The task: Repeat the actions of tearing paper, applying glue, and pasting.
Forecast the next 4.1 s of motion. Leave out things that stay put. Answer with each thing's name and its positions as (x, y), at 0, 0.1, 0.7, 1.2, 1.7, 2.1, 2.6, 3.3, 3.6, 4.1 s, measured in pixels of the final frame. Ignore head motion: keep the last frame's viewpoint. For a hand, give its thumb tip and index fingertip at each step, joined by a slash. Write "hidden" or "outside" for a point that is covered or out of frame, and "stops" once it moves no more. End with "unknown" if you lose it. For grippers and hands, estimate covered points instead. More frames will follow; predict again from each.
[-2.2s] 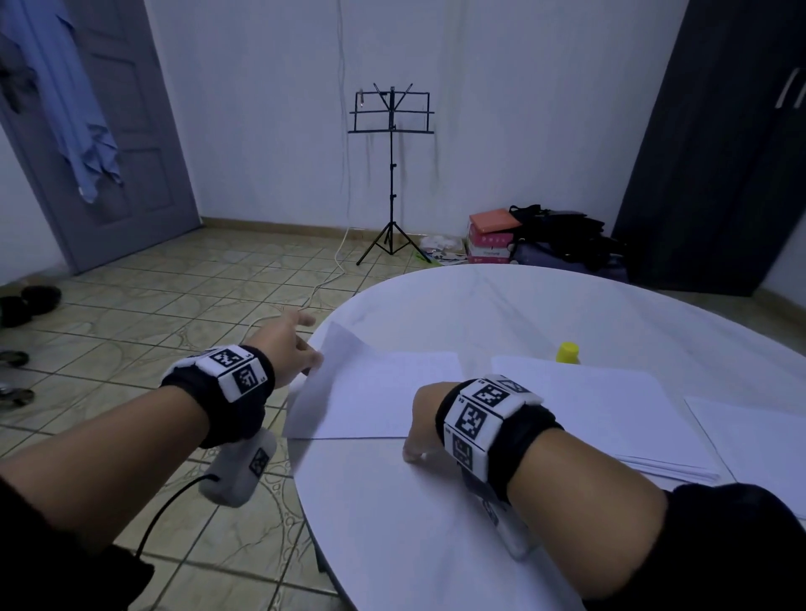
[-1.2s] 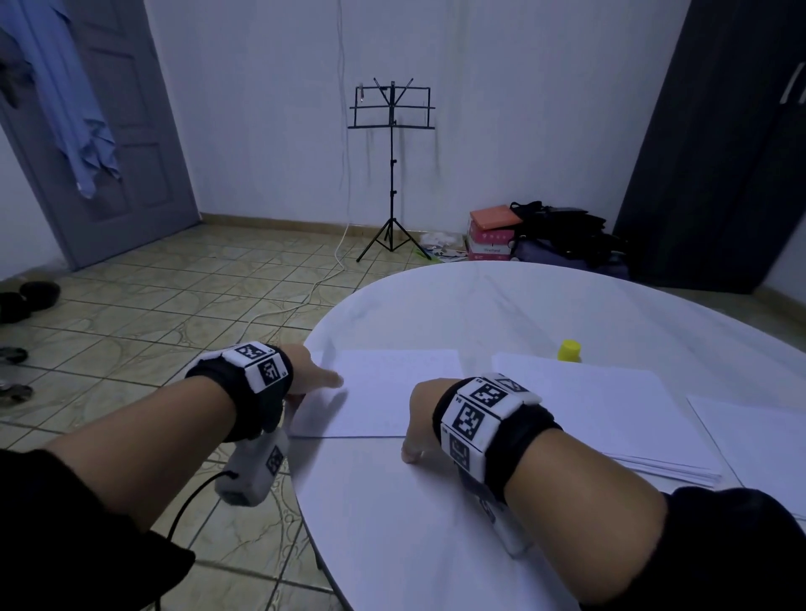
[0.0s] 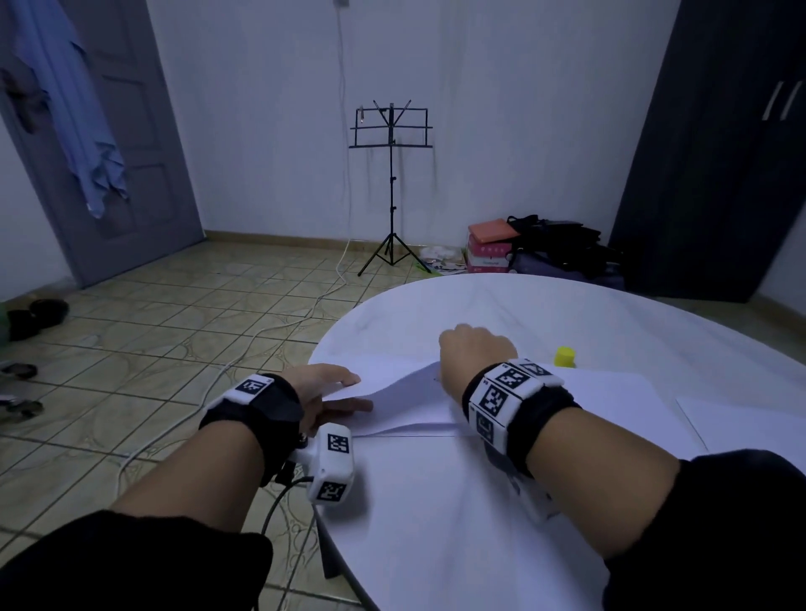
white paper sheet with a corner scribble: (393, 382) (406, 383) (464, 367) (639, 503) (656, 563) (659, 566) (659, 565) (655, 566) (647, 565) (687, 586)
left hand: (356, 384)/(347, 383) (367, 386)/(355, 391) (401, 399)/(387, 403) (529, 527)/(543, 465) (541, 588)/(558, 569) (544, 593)/(555, 566) (543, 596)/(554, 567) (539, 592)/(549, 568) (539, 595)/(541, 549) outside/(667, 510)
right hand: (455, 361)/(451, 354) (469, 352)/(463, 334) (549, 391)/(558, 349) (763, 597)/outside outside outside outside outside outside/(763, 553) outside/(753, 572)

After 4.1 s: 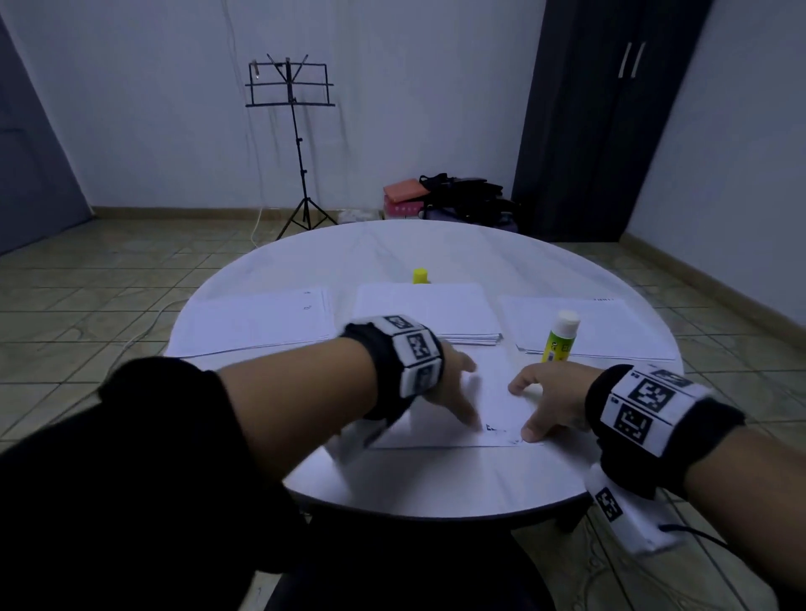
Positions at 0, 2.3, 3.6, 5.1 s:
white paper sheet with a corner scribble: (466, 406) (428, 399) (422, 307) (399, 286)
blank white paper sheet: (588, 326) (588, 326) (588, 326) (564, 332)
left hand: (471, 421)/(464, 364) (368, 385)/(372, 342) (384, 346)/(361, 302) (533, 329)/(513, 281)
right hand: (521, 439)/(510, 390) (513, 442)/(504, 406) (462, 348)/(477, 328) (610, 363)/(612, 365)

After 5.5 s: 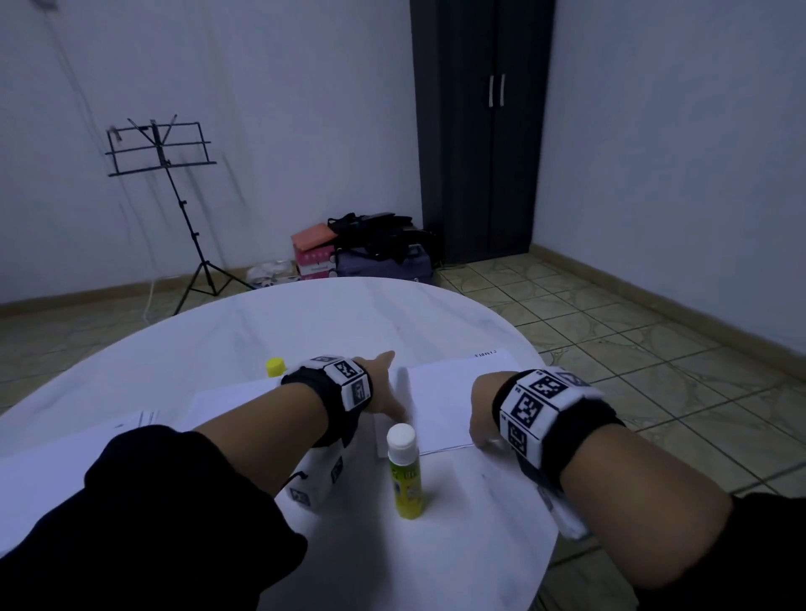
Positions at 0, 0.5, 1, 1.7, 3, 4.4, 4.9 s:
blank white paper sheet: (448, 401) (445, 402) (440, 401) (439, 398) (424, 384) (322, 372) outside
left hand: (409, 418)/(384, 349) (409, 417)/(387, 346) (398, 407)/(395, 341) (408, 401)/(414, 393) (393, 404)/(392, 405) (313, 380)/(323, 356) outside/(152, 541)
right hand: (490, 438)/(496, 424) (477, 449)/(489, 422) (478, 448)/(491, 422) (481, 447)/(491, 431) (492, 390)/(472, 374) (504, 452)/(511, 411) (407, 493)/(409, 485)

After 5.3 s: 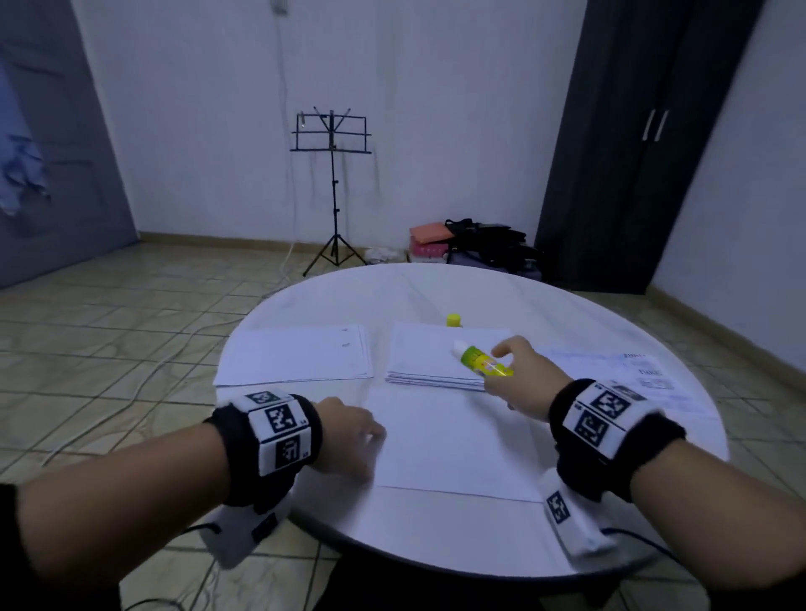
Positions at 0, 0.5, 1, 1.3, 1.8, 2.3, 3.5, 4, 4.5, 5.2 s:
blank white paper sheet: (456, 441) (448, 457) stops
yellow glue stick: (482, 362) (401, 372) (479, 365) (383, 405) (512, 454) (545, 408) (581, 394) stops
left hand: (376, 475)/(374, 451) (389, 480)/(401, 442) (382, 487)/(383, 418) (383, 499)/(379, 422) (380, 497)/(395, 414) (380, 495)/(389, 418) (390, 467)/(385, 389) (253, 356)/(238, 343) (256, 359)/(244, 328) (261, 337)/(254, 338)
right hand: (482, 379)/(489, 358) (389, 366)/(413, 370) (470, 372)/(482, 377) (368, 407)/(394, 415) (499, 448)/(516, 448) (535, 397)/(553, 406) (577, 469)/(594, 459) unknown

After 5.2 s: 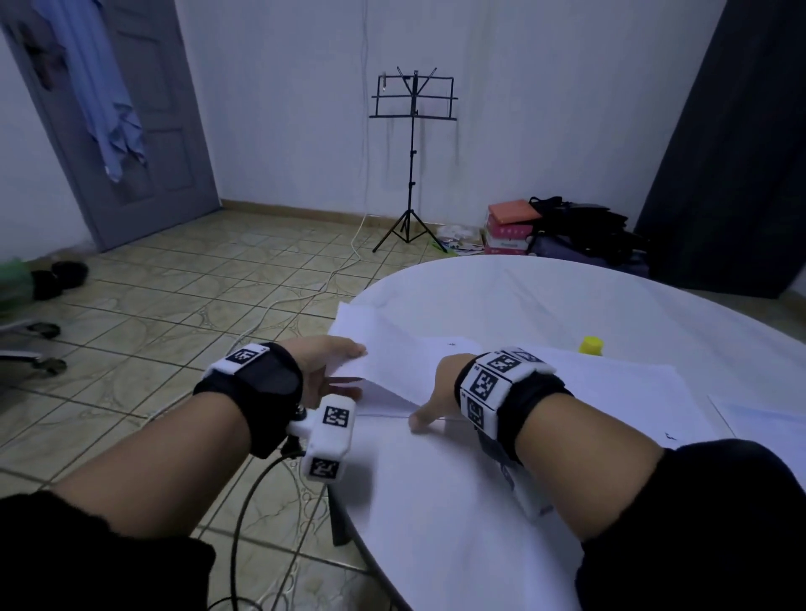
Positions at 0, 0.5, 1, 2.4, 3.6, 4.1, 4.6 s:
white paper sheet with two small marks: (393, 359) (408, 367) (530, 394) (707, 604) (717, 609) (716, 608) (691, 592)
left hand: (364, 356)/(357, 358) (359, 368)/(357, 370) (428, 402)/(411, 400) (548, 565)/(566, 556) (549, 573)/(558, 563) (545, 569)/(552, 556) (585, 555)/(565, 509)
right hand: (409, 424)/(451, 405) (477, 368)/(470, 366) (610, 446)/(621, 412) outside outside outside outside/(786, 576)

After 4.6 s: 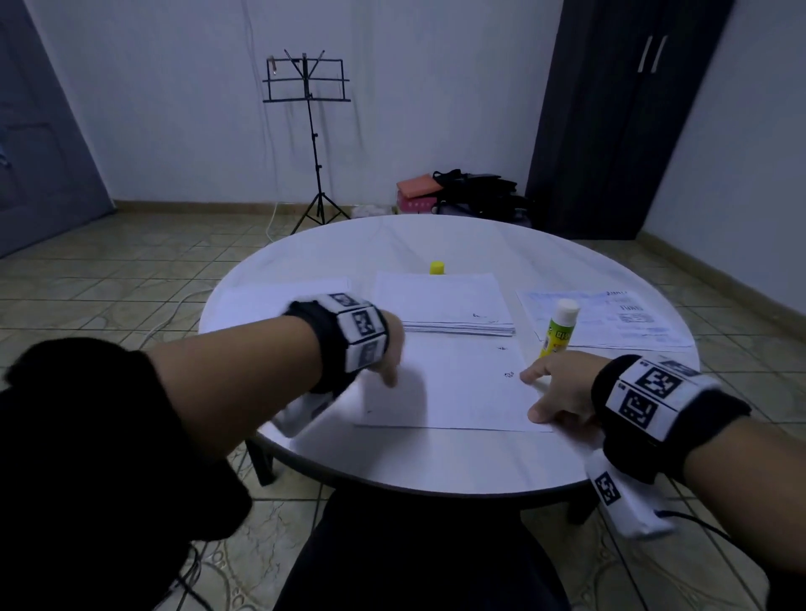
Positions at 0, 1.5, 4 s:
white paper sheet with two small marks: (447, 382) (437, 403) (438, 302)
left hand: (399, 388)/(393, 368) (336, 435)/(354, 361) (409, 337)/(385, 297)
right hand: (529, 413)/(522, 373) (483, 425)/(462, 363) (463, 339)/(479, 316)

